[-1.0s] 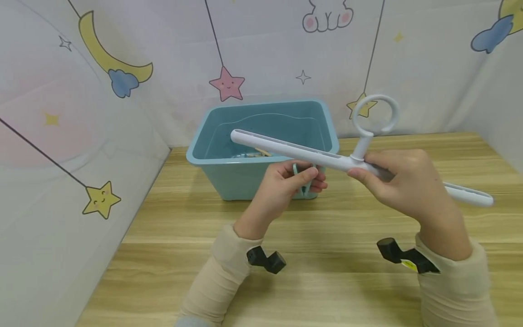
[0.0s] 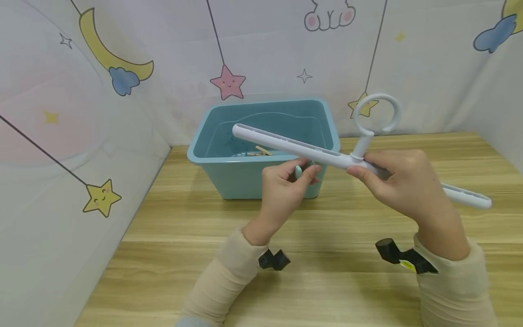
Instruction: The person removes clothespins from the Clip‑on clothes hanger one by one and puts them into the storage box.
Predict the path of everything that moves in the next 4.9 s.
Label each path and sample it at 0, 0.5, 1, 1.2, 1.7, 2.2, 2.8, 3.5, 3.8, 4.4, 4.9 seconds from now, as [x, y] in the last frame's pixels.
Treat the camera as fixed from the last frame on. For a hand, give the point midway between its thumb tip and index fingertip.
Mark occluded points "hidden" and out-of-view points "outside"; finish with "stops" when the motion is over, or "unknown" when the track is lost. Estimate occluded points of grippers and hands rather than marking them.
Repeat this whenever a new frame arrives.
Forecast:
white clothes hanger with round hook: [355, 163] [351, 164] [351, 163] [349, 162] [350, 161] [351, 160] [359, 156] [363, 155] stops
teal plastic clothespin with hook: [301, 172] [301, 172] [302, 172] [302, 171] [299, 170] [293, 168] [276, 162] [251, 147] [247, 139] [247, 133] [250, 135]
left hand: [315, 169] [310, 162] [304, 163] [303, 162] [306, 163] [300, 157] [284, 152] [260, 139] [256, 133] stops
right hand: [355, 176] [349, 175] [348, 176] [350, 177] [348, 174] [346, 170] [352, 164] [358, 166] stops

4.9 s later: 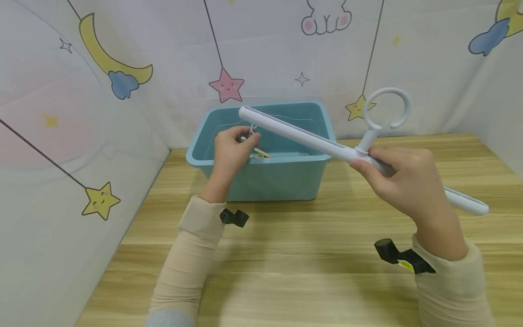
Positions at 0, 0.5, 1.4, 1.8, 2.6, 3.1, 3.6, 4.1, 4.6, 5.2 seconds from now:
white clothes hanger with round hook: [360, 157] [358, 159] [350, 165] [341, 180] [344, 211] [344, 222] [342, 226] stops
left hand: [254, 134] [254, 136] [229, 131] [229, 133] [258, 163] [271, 190] unknown
right hand: [354, 167] [353, 170] [344, 174] [338, 189] [341, 218] [338, 226] [340, 230] stops

